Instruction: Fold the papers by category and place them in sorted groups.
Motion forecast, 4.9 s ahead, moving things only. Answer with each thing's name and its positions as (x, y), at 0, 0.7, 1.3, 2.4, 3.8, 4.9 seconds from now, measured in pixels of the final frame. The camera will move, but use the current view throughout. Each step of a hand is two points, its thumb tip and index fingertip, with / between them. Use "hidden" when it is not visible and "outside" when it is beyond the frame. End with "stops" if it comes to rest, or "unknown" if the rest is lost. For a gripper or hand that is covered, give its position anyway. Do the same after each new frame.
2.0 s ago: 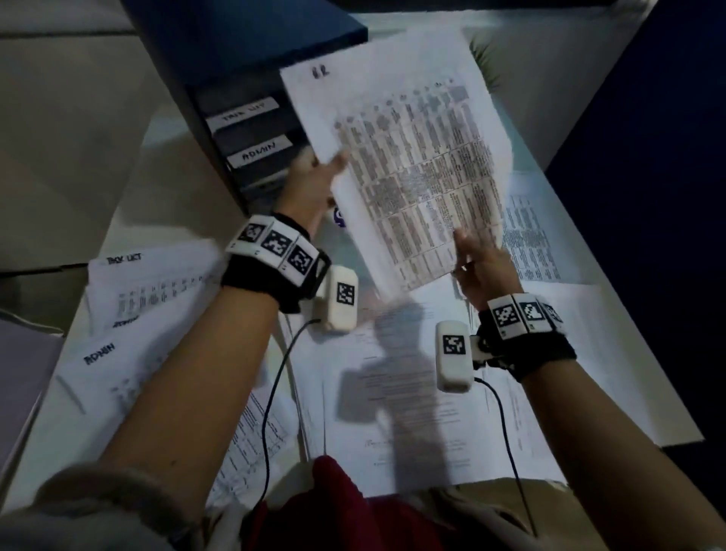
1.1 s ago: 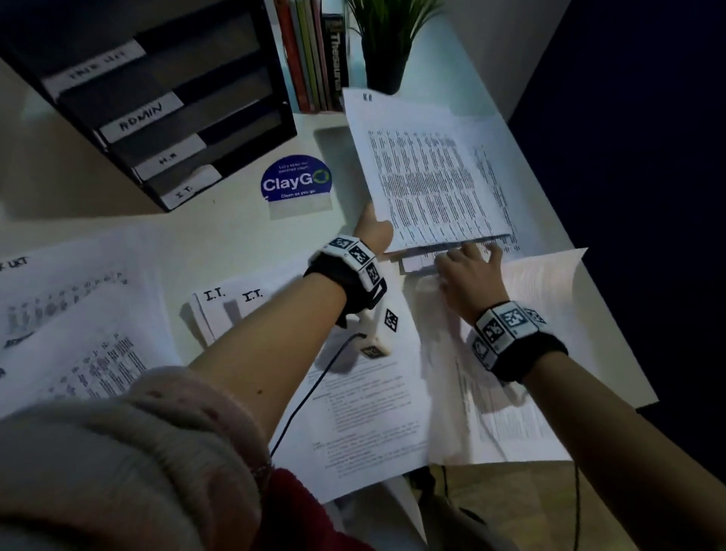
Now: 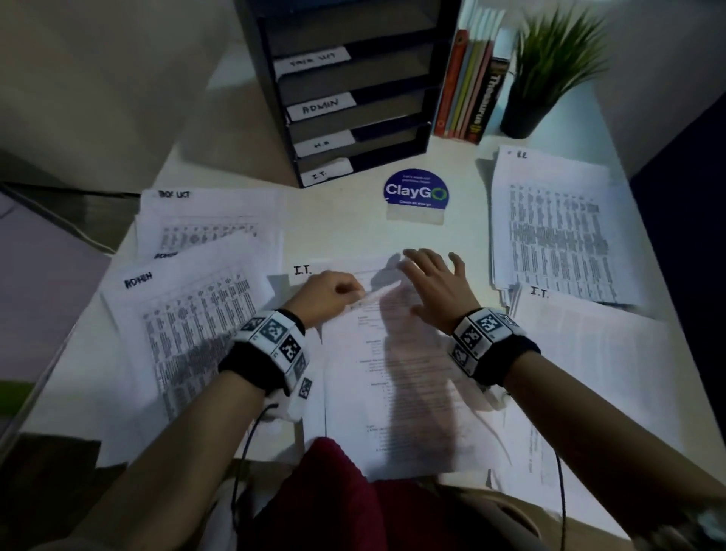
I.T. text sheets: (397, 375) (394, 379) (394, 390) (458, 295) (582, 375) (582, 375)
ADMIN table sheets: hidden hidden (354, 272) (354, 272) (354, 272) (386, 367)
left hand: (359, 293)/(364, 295) (305, 285)/(312, 260) (321, 260)/(331, 279) (395, 247)/(386, 250) (315, 285)/(315, 263) (333, 276)/(329, 287)
right hand: (415, 310)/(399, 265) (365, 288)/(366, 274) (384, 347)/(361, 316) (559, 279)/(551, 281) (360, 334)/(359, 265) (362, 334)/(361, 266)

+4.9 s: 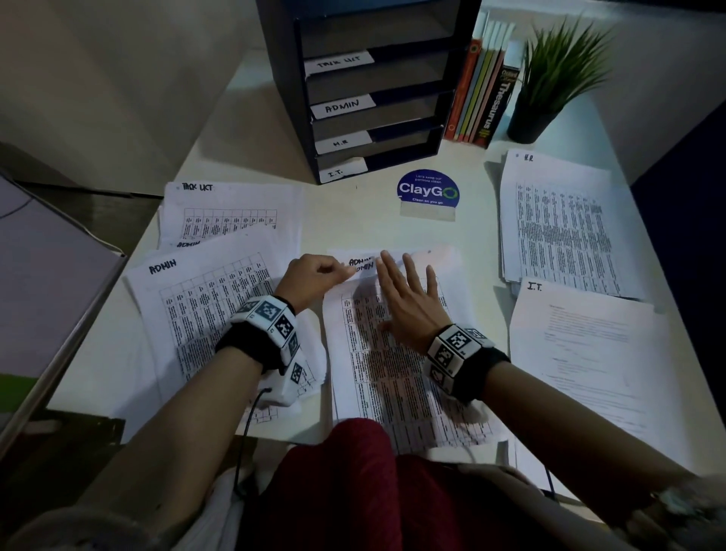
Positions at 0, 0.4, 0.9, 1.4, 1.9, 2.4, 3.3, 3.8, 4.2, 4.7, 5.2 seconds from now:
ADMIN table sheets: (405, 352) (408, 356) (408, 359) (395, 311) (303, 242) (232, 324) (210, 322) stops
left hand: (354, 265)/(349, 276) (353, 257)/(344, 283) (358, 234)/(355, 270) (335, 243)/(326, 240) (222, 203)/(227, 203) (158, 315)/(128, 322) (277, 276)/(293, 280) (333, 279)/(337, 247) (331, 277)/(333, 276) (355, 272)/(337, 280) (340, 269)/(337, 267)
right hand: (379, 323)/(379, 257) (385, 305)/(373, 275) (390, 304)/(384, 295) (455, 236)/(483, 216) (398, 247)/(404, 255) (302, 307)/(304, 296) (378, 307)/(387, 270) (386, 327)/(387, 253) (384, 325)/(383, 255) (381, 325)/(383, 255) (386, 329)/(383, 269)

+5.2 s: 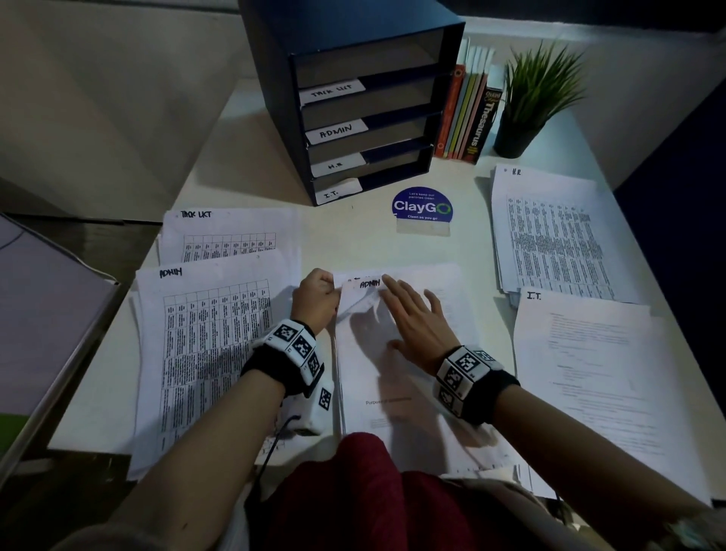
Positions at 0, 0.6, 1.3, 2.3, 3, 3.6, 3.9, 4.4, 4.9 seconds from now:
ADMIN table sheet: (369, 285) (369, 285) hidden hidden (365, 279) (376, 281) (396, 272) (374, 182) (287, 266)
I.T. sheets with sparse print: (411, 375) (413, 379) (415, 380) (418, 379) (423, 366) (423, 378) stops
left hand: (341, 289)/(338, 287) (358, 293)/(346, 311) (384, 310)/(386, 297) (372, 292)/(379, 294) (357, 298)/(352, 314) (367, 295)/(368, 300) (365, 263)/(372, 274) (305, 138)/(315, 155) (191, 252)/(171, 270)
right hand: (390, 346)/(384, 286) (385, 296)/(379, 303) (370, 295)/(391, 296) (398, 302)/(405, 307) (406, 269)/(402, 260) (421, 280)/(404, 283) (413, 299)/(391, 300) (400, 279)/(422, 256) (360, 271)/(349, 273)

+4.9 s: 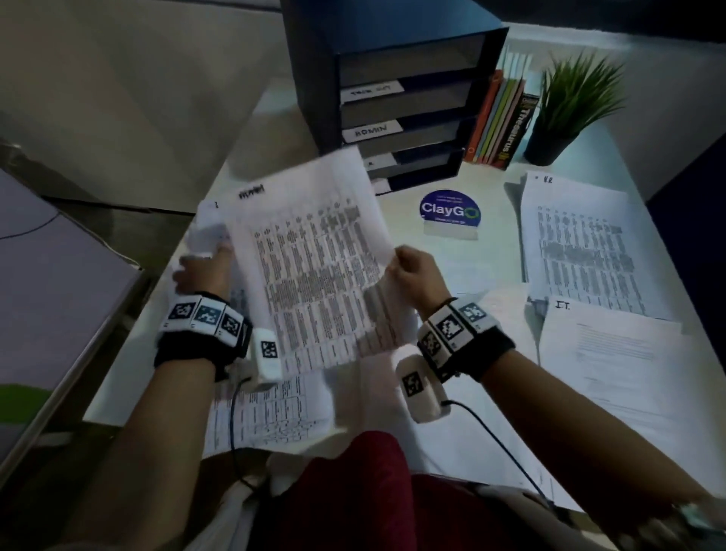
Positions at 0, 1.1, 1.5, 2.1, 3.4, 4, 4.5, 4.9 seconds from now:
ADMIN table sheet: (318, 261) (253, 346) stops
TASK LIST table sheets: hidden hidden (407, 280) (407, 280) (407, 280) (403, 281) (400, 281) (449, 205)
I.T. sheets with sparse print: (459, 398) (459, 398) (456, 373) (455, 378) stops
left hand: (226, 242)/(205, 258) (340, 273)/(351, 264) (382, 276)/(388, 270) (367, 281)/(368, 266) (382, 273)/(384, 276) (392, 301)/(387, 298) (378, 296)/(379, 296) (403, 156)/(394, 187)
right hand: (388, 270)/(378, 271) (433, 291)/(430, 255) (398, 313)/(412, 311) (419, 327)/(415, 308) (428, 321)/(422, 317) (420, 311)/(409, 309) (431, 317)/(421, 310) (435, 307)/(418, 292)

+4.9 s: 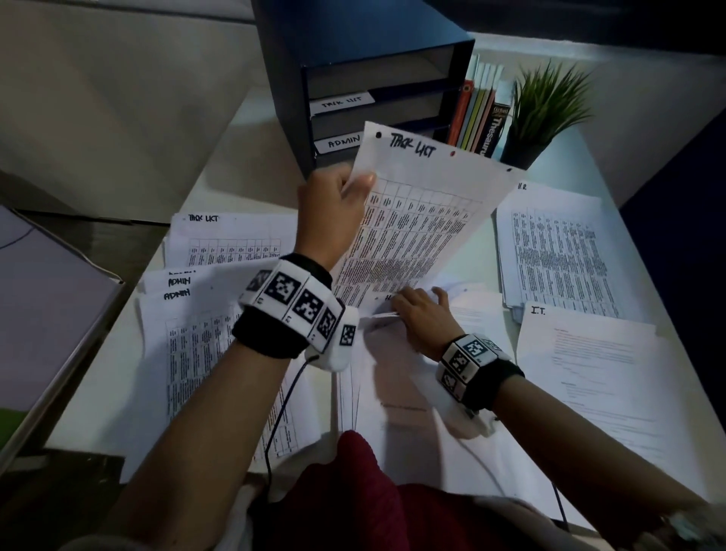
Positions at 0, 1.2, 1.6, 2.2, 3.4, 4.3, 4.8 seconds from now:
ADMIN table sheet: (204, 364) (204, 364) (204, 364) (167, 358) (235, 374) stops
TASK LIST table sheets: (414, 216) (307, 143) (285, 129) (254, 139) (236, 243) stops
left hand: (367, 168)/(361, 199) (221, 133)/(221, 136) (244, 313)/(213, 254) (202, 296)/(206, 273) (305, 290)/(312, 276) (337, 309)/(355, 279) (390, 332)/(384, 331)
right hand: (412, 316)/(395, 301) (393, 190)/(396, 180) (386, 147)/(385, 166) (346, 183)/(341, 188) (404, 312)/(400, 292) (418, 339)/(407, 323) (402, 350)/(398, 340)

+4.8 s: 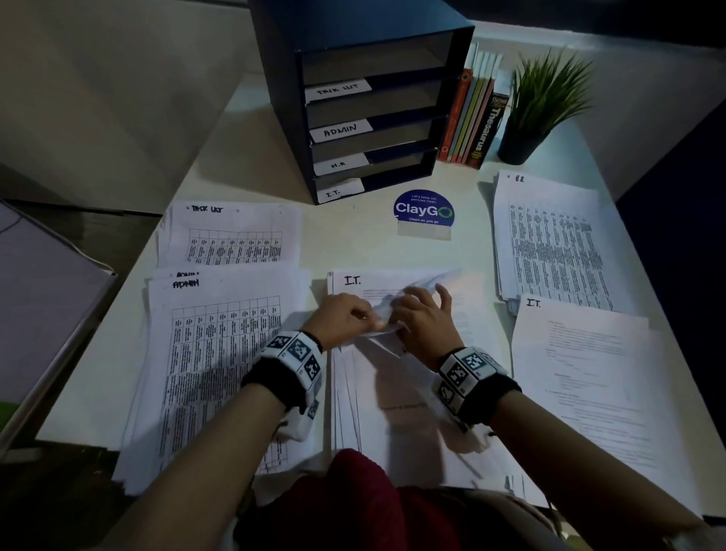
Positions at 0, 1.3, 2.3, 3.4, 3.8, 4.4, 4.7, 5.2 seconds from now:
I.T. sheets with sparse print: (429, 392) (432, 372) (432, 372) (429, 390) (430, 392) (429, 388) (428, 387) (416, 352)
left hand: (386, 323)/(380, 322) (291, 57)/(283, 60) (371, 301)/(368, 295) (345, 290)/(348, 278) (339, 288)/(337, 270) (359, 294)/(362, 298) (355, 302)/(351, 282) (358, 277)/(349, 278)
right hand: (398, 341)/(394, 331) (411, 249)/(432, 233) (553, 281)/(555, 290) (395, 308)/(390, 285) (399, 333)/(387, 310) (403, 342)/(389, 317) (408, 319)/(395, 299) (456, 271)/(474, 247)

